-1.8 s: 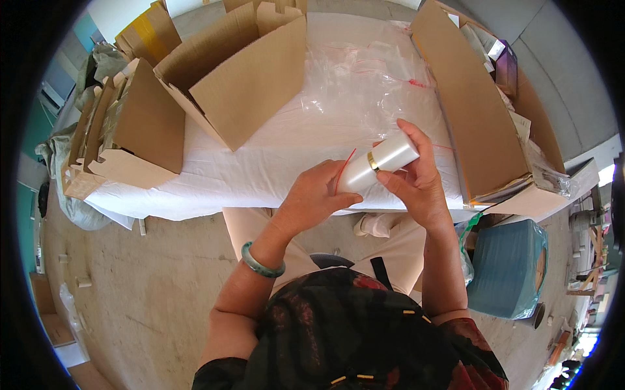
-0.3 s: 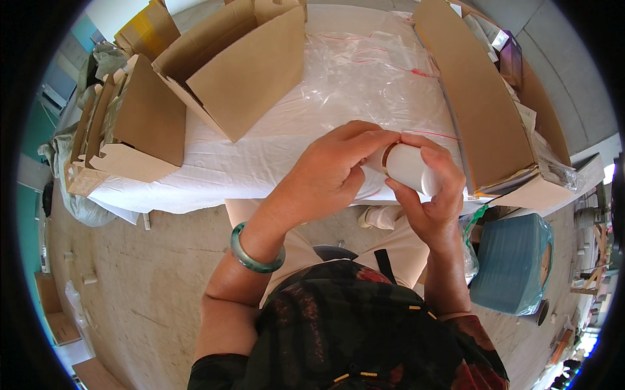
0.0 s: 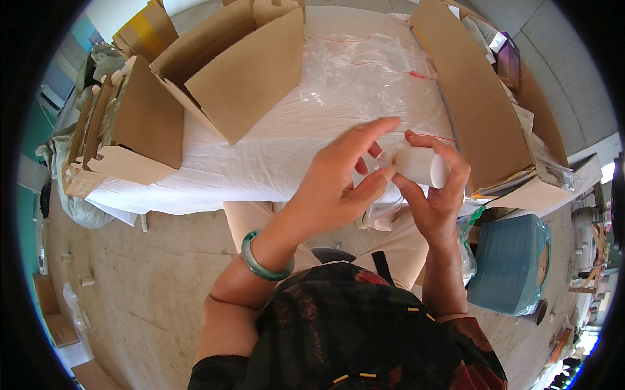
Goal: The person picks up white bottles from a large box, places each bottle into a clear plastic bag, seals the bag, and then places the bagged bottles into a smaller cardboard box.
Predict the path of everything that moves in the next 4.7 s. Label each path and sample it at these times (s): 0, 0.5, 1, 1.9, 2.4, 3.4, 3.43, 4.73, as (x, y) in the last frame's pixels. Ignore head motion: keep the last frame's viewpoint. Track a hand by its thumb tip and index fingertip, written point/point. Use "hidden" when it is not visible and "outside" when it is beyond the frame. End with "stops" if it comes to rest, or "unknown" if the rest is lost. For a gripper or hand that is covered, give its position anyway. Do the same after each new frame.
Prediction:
white bottle with gold band: (408, 165) (411, 155) (389, 169) (370, 151) (377, 140) (369, 136) (368, 138) (345, 167)
clear zip bag with red seal: (383, 185) (384, 174) (384, 186) (345, 157) (347, 145) (340, 144) (338, 142) (345, 153)
left hand: (382, 181)/(393, 129) (374, 186)/(378, 171) (371, 191)/(377, 181) (304, 135)/(319, 134) (309, 138)/(318, 141) (319, 129)/(313, 123) (319, 129)/(313, 122) (292, 145)/(307, 144)
right hand: (395, 176)/(434, 144) (406, 170)/(453, 146) (384, 182)/(406, 145) (367, 168)/(371, 132) (368, 152)/(373, 121) (359, 141)/(362, 123) (360, 140)/(363, 123) (400, 144)/(392, 142)

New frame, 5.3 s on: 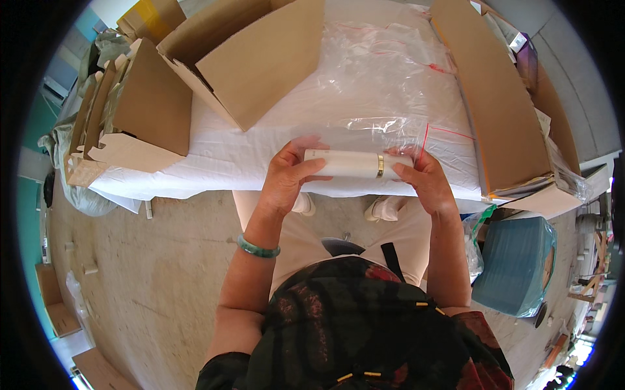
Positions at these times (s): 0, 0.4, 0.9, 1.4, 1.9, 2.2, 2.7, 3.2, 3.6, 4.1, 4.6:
white bottle with gold band: (357, 165) (354, 167) (351, 167) (342, 167) (356, 162) (394, 156) (474, 144) (488, 89) (311, 66) (292, 67) (282, 61)
clear zip bag with red seal: (361, 146) (354, 156) (350, 167) (341, 161) (356, 161) (394, 154) (475, 142) (489, 78) (311, 63) (292, 67) (284, 57)
small open cardboard box: (244, 54) (244, 54) (244, 54) (244, 54) (244, 54) (244, 54) (289, 50) (365, 80) (361, 75) (350, 71) (338, 70)
left hand: (321, 161)/(319, 138) (311, 163)/(317, 155) (309, 178)/(316, 157) (300, 161)/(302, 149) (311, 159)/(312, 147) (272, 47)/(260, 19) (252, 78)/(250, 61) (332, 143)/(342, 129) (308, 135)/(318, 117) (307, 130)/(318, 108) (271, 104)/(279, 83)
right hand: (396, 166)/(390, 150) (398, 164)/(394, 157) (409, 173)/(397, 166) (388, 180)/(395, 160) (398, 181)/(410, 147) (432, 172)/(446, 145) (520, 175)/(526, 158) (571, 143)/(573, 101) (323, 68)/(312, 43) (311, 81)/(292, 55) (317, 50)/(300, 22)

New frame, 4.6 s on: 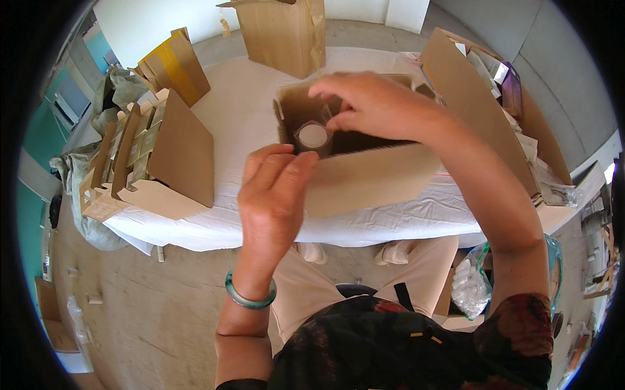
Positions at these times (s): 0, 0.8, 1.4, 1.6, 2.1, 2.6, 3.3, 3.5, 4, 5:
white bottle with gold band: (313, 138) (329, 174) (335, 187) (342, 191) (338, 131) (344, 121) (318, 111) (291, 146) (269, 169) (255, 183)
clear zip bag with red seal: (315, 135) (329, 165) (338, 183) (345, 184) (346, 132) (349, 123) (323, 113) (301, 145) (284, 155) (271, 162)
small open cardboard box: (356, 144) (321, 145) (308, 150) (300, 144) stops
left hand: (302, 171)/(311, 155) (248, 185)/(243, 166) (333, 193)/(344, 177) (332, 195)/(336, 184) (348, 154)/(346, 122) (353, 134)/(339, 110) (317, 122)/(309, 102) (289, 156)/(284, 134) (265, 183)/(263, 164) (259, 167)/(286, 122)
right hand: (335, 122)/(320, 95) (409, 131)/(404, 114) (395, 179)/(393, 169) (395, 180)/(392, 172) (396, 177)/(393, 170) (397, 179)/(394, 172) (396, 177)/(394, 172) (397, 177)/(395, 172) (397, 177)/(394, 170) (362, 178)/(363, 164)

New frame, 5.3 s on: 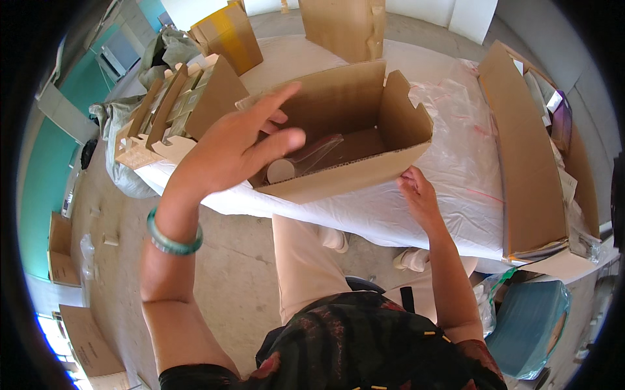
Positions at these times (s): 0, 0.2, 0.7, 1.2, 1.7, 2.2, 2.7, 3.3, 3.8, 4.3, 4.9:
small open cardboard box: (337, 132) (327, 133) (321, 121) (323, 115) (325, 121) (318, 114) (329, 108) (317, 116) stops
clear zip bag with red seal: hidden hidden (458, 178) (458, 178) (459, 185) (446, 195) (427, 199) (416, 209) (398, 217) (417, 246) (415, 255)
left hand: (297, 148)/(297, 90) (290, 218)/(302, 139) (254, 147)/(259, 129) (269, 152)/(275, 128) (285, 174)/(278, 122) (281, 155)/(273, 145) (302, 134)/(297, 105) (369, 191)/(381, 204) (372, 195)/(376, 203) (405, 250)/(400, 248) (332, 196)/(316, 194)
right hand: (399, 180)/(402, 166) (398, 182)/(400, 168) (415, 171)/(419, 152) (439, 162)/(444, 145) (488, 210)/(489, 202) (472, 228)/(473, 221) (458, 234)/(459, 229) (449, 247)/(450, 241) (421, 261)/(421, 255) (415, 261)/(413, 245) (441, 261)/(443, 255)

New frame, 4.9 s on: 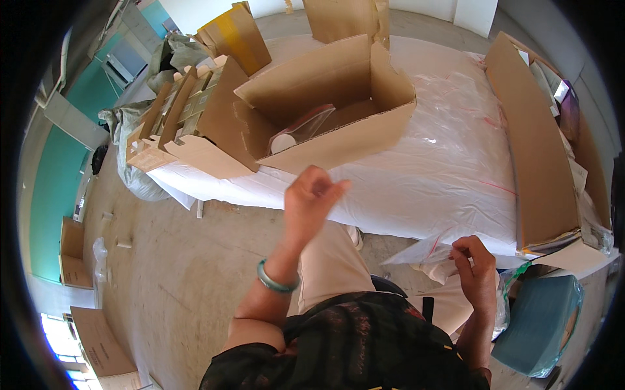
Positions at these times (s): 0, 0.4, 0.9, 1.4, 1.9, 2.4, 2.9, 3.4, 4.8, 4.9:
small open cardboard box: (327, 107) (331, 107) (338, 108) (337, 106) (296, 100) stops
clear zip bag with red seal: (430, 249) (424, 257) (413, 254) (385, 210) (353, 168) (362, 192) (373, 202) (383, 202) (414, 199) (414, 199)
left hand: (345, 190)/(329, 189) (305, 174)/(277, 147) (300, 165)/(293, 132) (314, 165)/(306, 137) (305, 160)/(262, 145) (302, 170)/(256, 158) (346, 182)/(352, 179) (365, 177)/(363, 168) (415, 246)/(436, 215) (416, 248)/(438, 217)
right hand: (456, 254)/(457, 248) (446, 255)/(446, 251) (433, 249)/(433, 242) (402, 168)/(409, 142) (349, 124)/(356, 108) (379, 158)/(376, 157) (401, 198)/(401, 193) (413, 229)/(418, 227) (431, 254)/(427, 242) (430, 254)/(425, 242)

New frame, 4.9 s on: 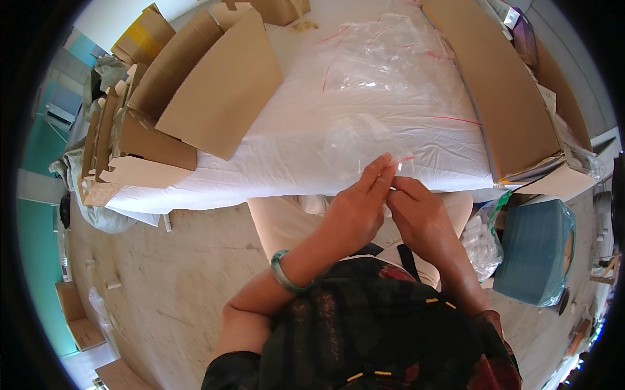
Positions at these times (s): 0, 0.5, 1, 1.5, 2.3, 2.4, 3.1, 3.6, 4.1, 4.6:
clear zip bag with red seal: (363, 151) (371, 160) (399, 98) (409, 104) (379, 102) (371, 104) (334, 119) (335, 123) (321, 131) (366, 131)
white bottle with gold band: hidden hidden (545, 95) (545, 95) (559, 87) (574, 75) (419, 107) (406, 107) (416, 118) (451, 133)
white bottle with wide gold collar: hidden hidden (548, 84) (548, 84) (565, 79) (581, 67) (433, 91) (425, 91) stops
left hand: (378, 204)/(394, 164) (382, 209)/(407, 181) (364, 140)/(366, 78) (392, 147)/(392, 95) (365, 153)/(358, 98) (358, 150)/(349, 97) (329, 159)/(314, 108) (328, 165)/(312, 113) (321, 164)/(302, 116) (347, 161)/(345, 114)
right hand: (395, 207)/(386, 195) (376, 193)/(369, 180) (467, 149)/(462, 127) (540, 110)/(538, 80) (562, 125)/(572, 88) (571, 117)/(587, 82) (429, 142)/(450, 99) (410, 121)/(414, 97) (409, 125)/(408, 100) (444, 151)/(461, 115)

